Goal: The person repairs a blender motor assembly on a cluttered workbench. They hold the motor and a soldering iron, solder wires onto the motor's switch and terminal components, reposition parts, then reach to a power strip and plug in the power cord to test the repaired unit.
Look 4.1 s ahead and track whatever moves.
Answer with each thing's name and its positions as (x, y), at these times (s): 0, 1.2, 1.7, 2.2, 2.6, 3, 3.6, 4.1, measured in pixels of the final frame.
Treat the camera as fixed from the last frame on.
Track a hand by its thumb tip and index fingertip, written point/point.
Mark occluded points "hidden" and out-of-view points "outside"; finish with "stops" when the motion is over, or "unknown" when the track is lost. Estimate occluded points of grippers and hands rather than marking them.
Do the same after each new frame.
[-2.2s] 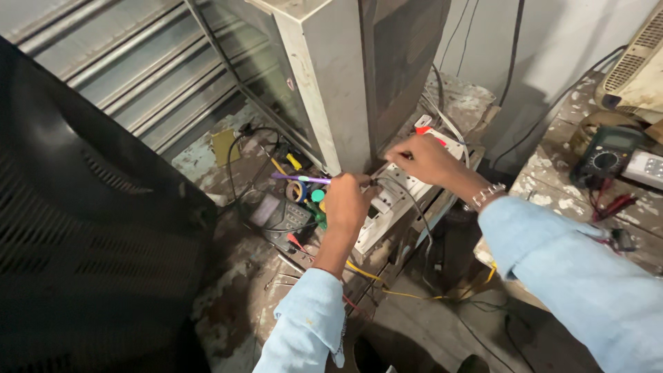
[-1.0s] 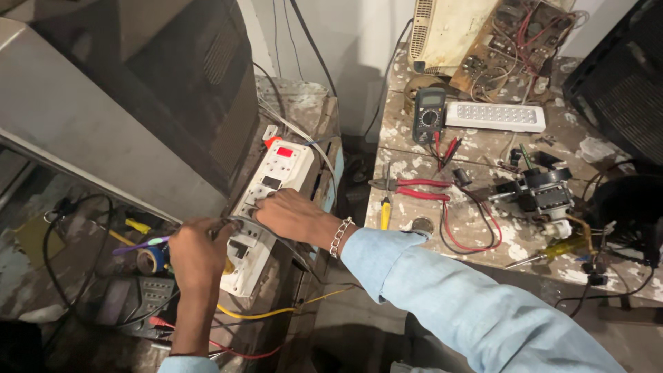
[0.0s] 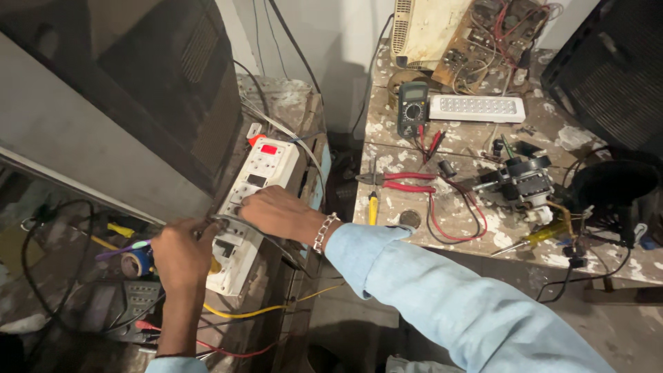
thin black power cord: (326, 278) (326, 279) (338, 282) (341, 283) (380, 301) (358, 320) (401, 324) (533, 318)
grey cable with plug: (245, 223) (245, 223) (248, 221) (245, 220) (210, 222) (210, 280) hidden hidden
left hand: (216, 225)/(205, 221) (220, 223)/(207, 218) (214, 222)/(203, 216) (215, 220)/(206, 217) (168, 222)/(159, 216) (183, 277)/(178, 267) (340, 226)/(336, 216) (535, 255)/(524, 251)
right hand: (251, 217)/(256, 219) (259, 218)/(258, 220) (262, 217)/(260, 218) (262, 216)/(268, 216) (270, 212)/(272, 210) (259, 221)/(246, 216) (367, 231)/(365, 218) (574, 267)/(573, 266)

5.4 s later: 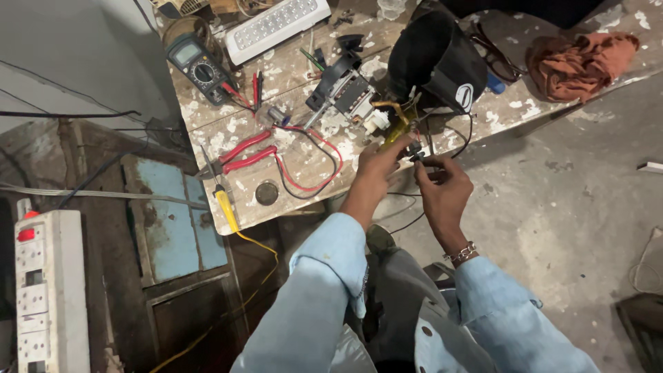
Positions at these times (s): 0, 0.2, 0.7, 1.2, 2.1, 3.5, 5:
thin black power cord: (410, 223) (410, 221) (409, 218) (410, 217) (411, 213) (411, 214) outside
left hand: (409, 139)/(391, 142) (414, 141)/(406, 142) (413, 142)/(406, 149) (414, 144)/(407, 150) (416, 147)/(403, 156) (417, 145)/(408, 154) (36, 328)/(46, 312)
right hand: (418, 163)/(424, 159) (418, 163)/(424, 159) (419, 162)/(425, 159) (422, 159)/(424, 162) (421, 161)/(417, 164) (426, 160)/(417, 166) (42, 333)/(46, 324)

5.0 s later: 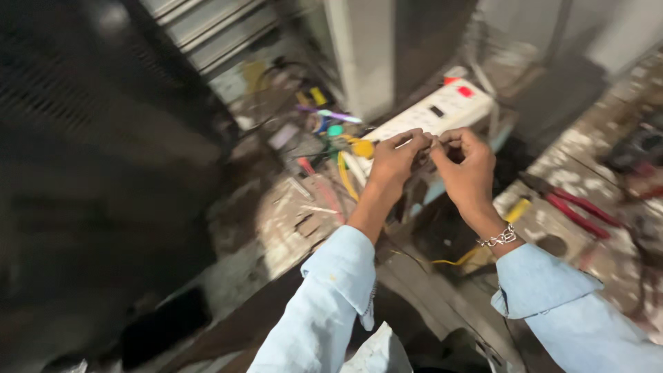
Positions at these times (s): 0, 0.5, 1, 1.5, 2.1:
thin black power cord: (420, 264) (384, 251) (390, 245) (431, 241) (461, 259)
grey cable with plug: hidden (342, 152) (353, 147) (405, 98) (397, 116)
left hand: (424, 137)/(427, 135) (303, 169)/(302, 168) (324, 168)/(318, 165) (359, 138)/(354, 131) (373, 117)/(369, 107)
right hand: (434, 145)/(439, 144) (333, 178)/(337, 166) (350, 160)/(357, 148) (409, 103)/(406, 94) (410, 108)/(411, 111)

